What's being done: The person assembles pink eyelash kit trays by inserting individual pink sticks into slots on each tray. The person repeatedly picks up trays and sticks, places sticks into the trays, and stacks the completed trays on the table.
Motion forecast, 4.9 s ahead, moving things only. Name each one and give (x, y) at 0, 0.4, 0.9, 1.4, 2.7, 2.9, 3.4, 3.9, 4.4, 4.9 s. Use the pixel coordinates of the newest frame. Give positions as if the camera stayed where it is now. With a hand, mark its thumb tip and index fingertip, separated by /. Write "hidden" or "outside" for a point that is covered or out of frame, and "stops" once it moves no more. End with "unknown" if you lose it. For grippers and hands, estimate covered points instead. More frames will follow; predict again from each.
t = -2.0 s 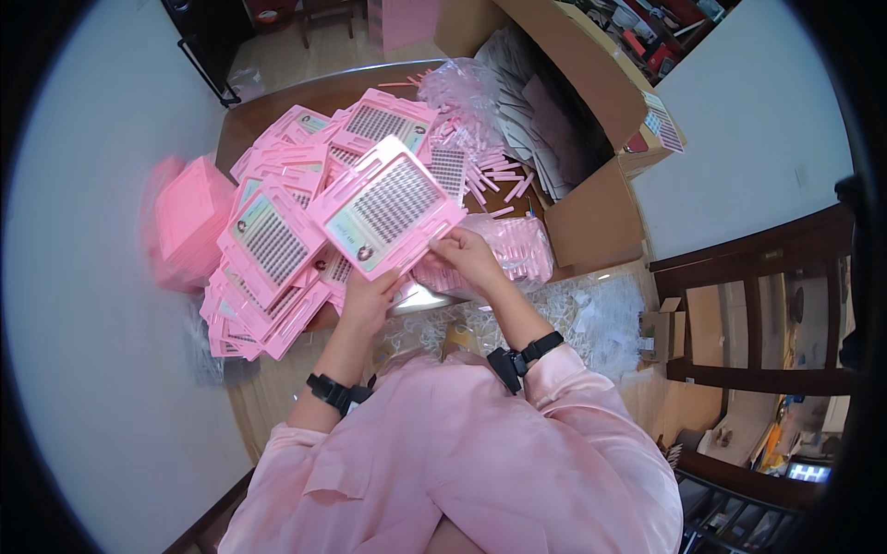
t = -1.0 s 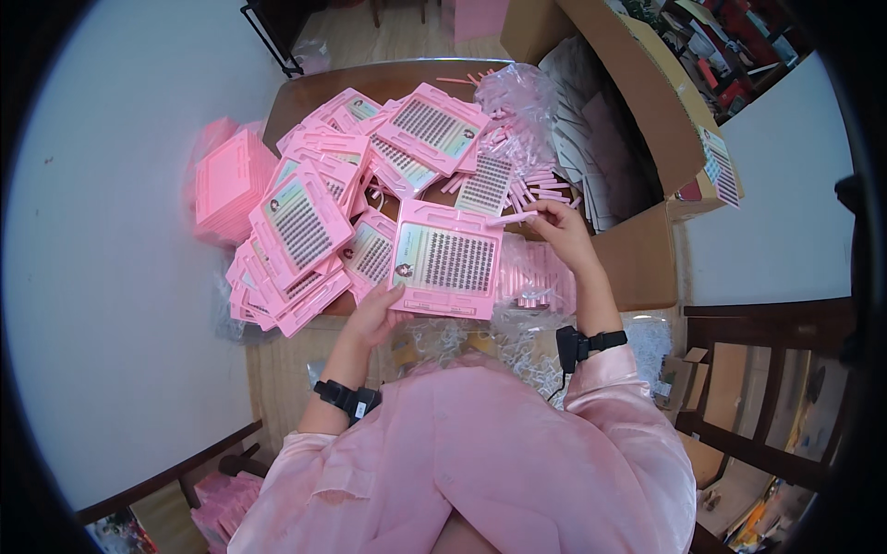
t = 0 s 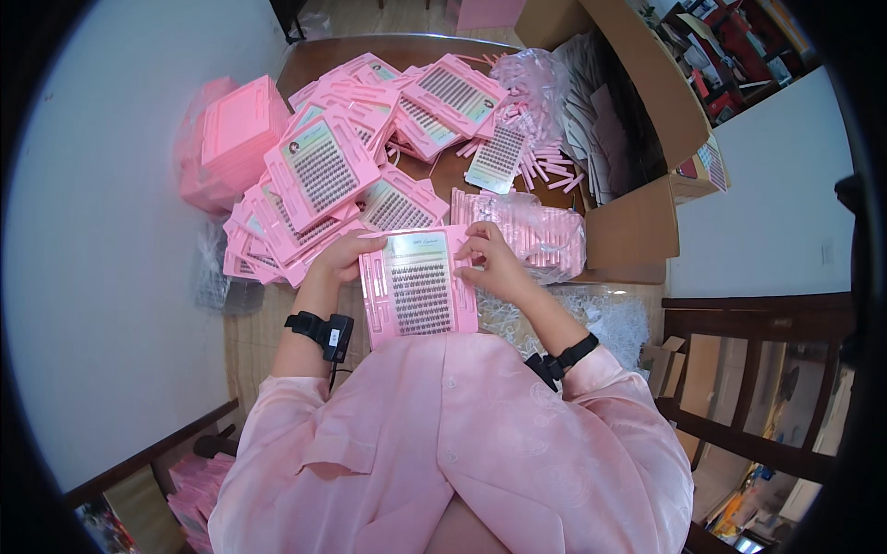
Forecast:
pink eyelash tray: (419, 287) (428, 267) (488, 232) (477, 222) (516, 249) stops
pink eyelash tray: (455, 96) (455, 96) (455, 96) (455, 96) (455, 96) (455, 96) (447, 105) (465, 105) (470, 149) (494, 171)
pink stick: hidden hidden hidden hidden hidden (554, 166) (546, 167) (529, 152) (465, 185) (491, 219)
left hand: (382, 238)/(399, 237) (384, 241)/(395, 237) (441, 241)/(445, 230) (428, 234)/(430, 224) (457, 200)/(447, 202) (437, 122)/(421, 102) (410, 81)/(404, 83) (427, 92)/(421, 93) (413, 154)/(428, 151) (470, 213)/(468, 188)
right hand: (459, 270)/(463, 249) (461, 261)/(466, 238) (580, 272)/(584, 272) (554, 276)/(558, 269) (544, 180)/(542, 180) (543, 190)/(547, 187) (560, 179)/(557, 175) (547, 166)/(544, 161) (488, 188)/(489, 182) (508, 214)/(533, 188)

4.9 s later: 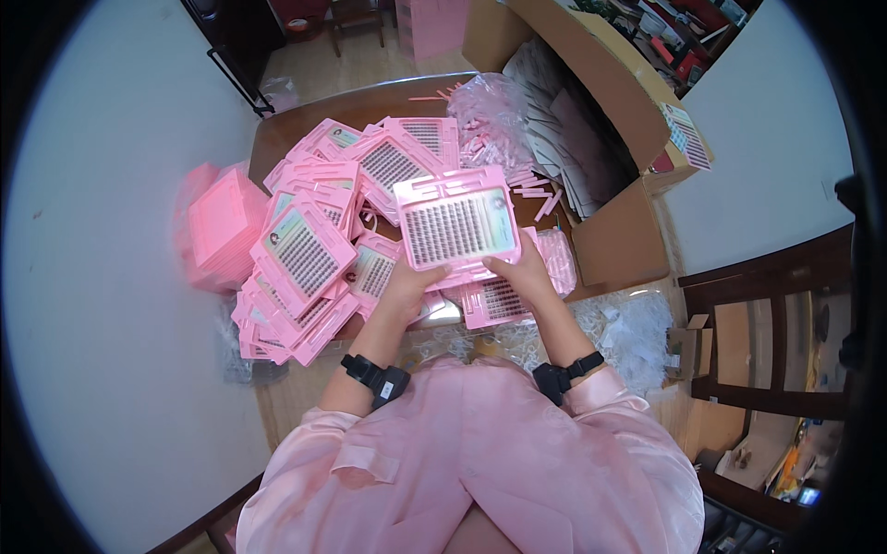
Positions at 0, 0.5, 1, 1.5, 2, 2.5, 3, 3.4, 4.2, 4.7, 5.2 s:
pink eyelash tray: (459, 227) (503, 256) (502, 267) (502, 267) (502, 267) (502, 267) (502, 267) hidden hidden hidden hidden
pink eyelash tray: (395, 166) (395, 166) (401, 167) (444, 169) (465, 180) (450, 196) (480, 243) (490, 262) stops
pink eyelash tray: (302, 252) (302, 252) (302, 252) (302, 252) (302, 252) (302, 252) (302, 252) (302, 252) (298, 250) (372, 230) (433, 213)
pink stick: hidden hidden (532, 204) (513, 187) (441, 215) (432, 259) hidden hidden hidden hidden hidden
pink stick: hidden hidden hidden hidden hidden hidden hidden hidden (412, 208) (409, 252) (456, 252)
left hand: (449, 269)/(443, 243) (469, 293)/(448, 292) (388, 220)/(386, 227) (430, 203)/(432, 197) (463, 240)/(450, 206) (423, 221)/(428, 209) (449, 254)/(456, 256) (408, 264)/(412, 279) (337, 266)/(340, 260) (359, 265)/(361, 245) (437, 264)/(425, 234)
right hand: (487, 260)/(508, 225) (546, 237)/(553, 239) (533, 219)/(542, 221) (525, 200)/(516, 204) (465, 219)/(467, 216) (438, 246)/(445, 245) (533, 246)/(535, 234) (533, 202)/(542, 201) (435, 192)/(433, 201) (414, 227)/(431, 241) (466, 238)/(488, 234)

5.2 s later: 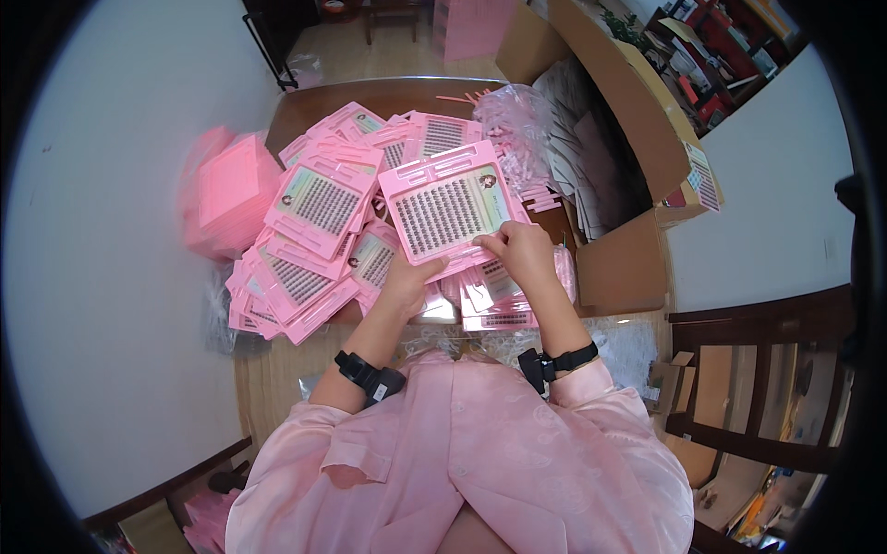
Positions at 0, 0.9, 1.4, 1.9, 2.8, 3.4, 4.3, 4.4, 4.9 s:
pink eyelash tray: (449, 211) (488, 254) (488, 254) (488, 254) (488, 254) hidden hidden hidden hidden
pink eyelash tray: (319, 202) (319, 202) (316, 201) (364, 203) (417, 231) (463, 220) (501, 261) stops
pink stick: hidden hidden (528, 194) (455, 206) (464, 251) (489, 259) hidden hidden hidden
pink stick: hidden hidden hidden hidden hidden hidden (535, 222) (542, 217) (555, 212)
left hand: (445, 261)/(437, 230) (432, 262)/(418, 260) (330, 224)/(353, 225) (360, 237)/(368, 227) (369, 229)/(389, 224) (406, 226)/(429, 221) (358, 221)/(374, 225) (348, 209)/(368, 207) (309, 197)/(302, 201)
right hand: (479, 240)/(500, 240) (549, 207)/(548, 205) (536, 208)/(528, 207) (466, 227)/(466, 218) (487, 241)/(481, 233) (502, 249)/(546, 202) (544, 227)/(546, 220) (550, 226)/(550, 210) (558, 205)/(559, 195)

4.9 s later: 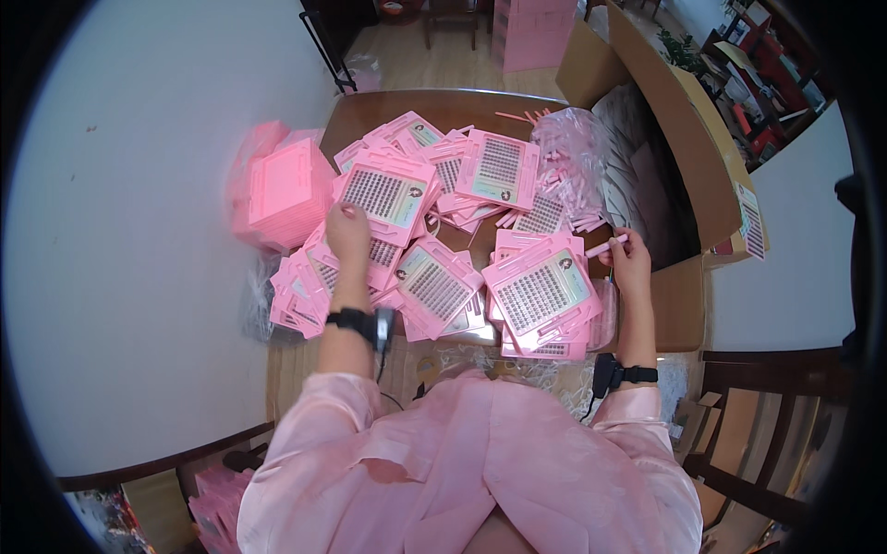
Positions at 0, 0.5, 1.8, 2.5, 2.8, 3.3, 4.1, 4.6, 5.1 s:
pink eyelash tray: (384, 195) (382, 189) (513, 236) (547, 271) stops
pink eyelash tray: (377, 253) (377, 253) (377, 253) (377, 253) (377, 253) (377, 253) (377, 253) (377, 253) (362, 232)
pink stick: (604, 247) (482, 261) (510, 280) hidden hidden hidden hidden hidden hidden
bunch of pink sticks: hidden hidden hidden (580, 227) (568, 224) (586, 213) (393, 289) (365, 292) (341, 255)
left hand: (362, 206)/(354, 209) (339, 190)/(334, 192) (485, 272)/(472, 241) (503, 298)/(490, 277) (496, 295)/(481, 280) (476, 274)/(467, 264) (398, 269)/(409, 264) (362, 257)/(376, 253) (336, 240)/(338, 237)
right hand: (609, 240)/(610, 229) (502, 262)/(505, 259) (535, 276)/(573, 234) (588, 230)/(584, 218) (579, 227)/(572, 216) (590, 219)/(591, 208) (400, 314)/(387, 301) (374, 275)/(381, 277) (361, 284)/(362, 276)

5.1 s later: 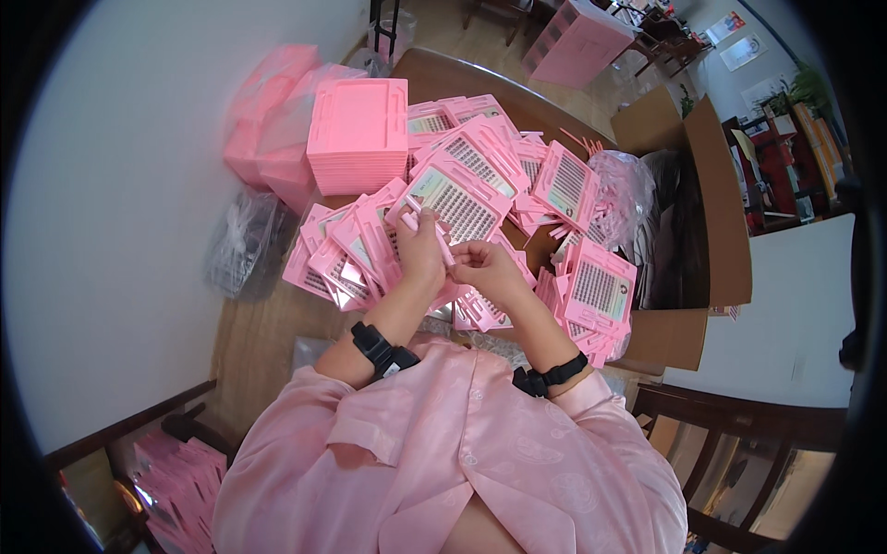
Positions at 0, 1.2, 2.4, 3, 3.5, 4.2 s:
pink eyelash tray: (453, 208) (455, 197) (454, 210) (459, 217) (598, 279) (598, 290)
bunch of pink sticks: (428, 227) (414, 218) (406, 225) (411, 189) hidden hidden
pink stick: (446, 251) (425, 204) hidden hidden hidden hidden
pink stick: hidden hidden (511, 143) (551, 208) (667, 275) (444, 237)
left hand: (426, 208)/(424, 204) (418, 193)/(421, 192) (422, 205)/(416, 200) (412, 198)/(401, 194) (567, 254)/(555, 245) (365, 234)/(350, 209)
right hand: (451, 266)/(449, 257) (434, 224)/(439, 215) (523, 163)/(524, 153) (556, 227)/(553, 222) (661, 294)/(660, 286) (449, 249)/(452, 236)

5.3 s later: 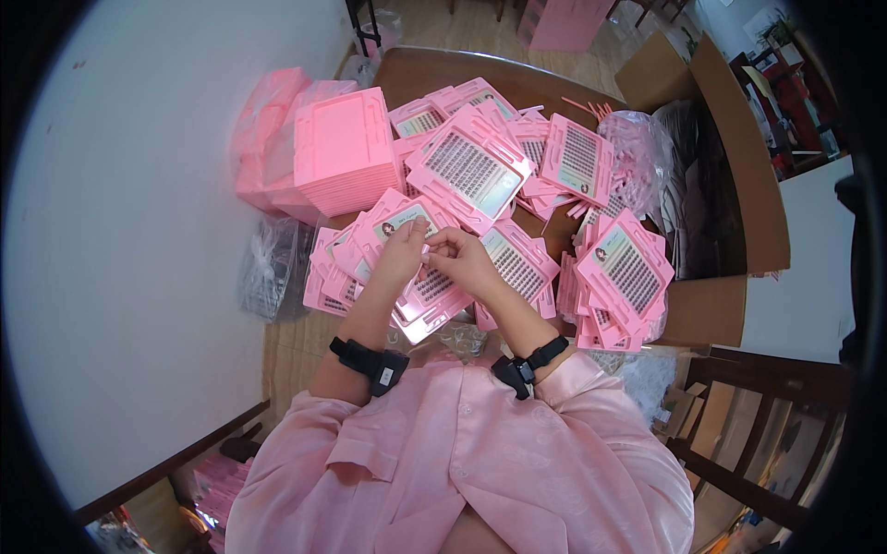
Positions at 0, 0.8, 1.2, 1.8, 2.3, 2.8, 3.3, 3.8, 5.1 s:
pink eyelash tray: (471, 169) (471, 169) (470, 167) (479, 154) (342, 123) (368, 133) stops
bunch of pink sticks: (421, 259) (402, 181) (406, 180) (413, 194) (316, 199) (364, 234) (403, 216) (454, 199) (487, 216)
pink stick: (427, 252) (469, 209) (454, 196) (463, 193) hidden hidden hidden hidden hidden
pink stick: hidden hidden hidden hidden hidden (383, 239) (440, 220) (489, 186) (487, 129)
left hand: (420, 217)/(432, 228) (414, 183)/(396, 190) (417, 184)/(404, 189) (432, 181)/(432, 179) (313, 171)/(316, 174) (359, 209)/(368, 207) (418, 211)/(425, 204) (470, 196)/(477, 205) (486, 221)/(484, 207)
right hand: (426, 256)/(425, 247) (489, 208)/(491, 213) (465, 201)/(474, 213) (484, 198)/(515, 191) (453, 189)/(466, 177) (399, 247)/(398, 247) (450, 224)/(449, 212) (494, 193)/(492, 180) (484, 150)/(496, 132)

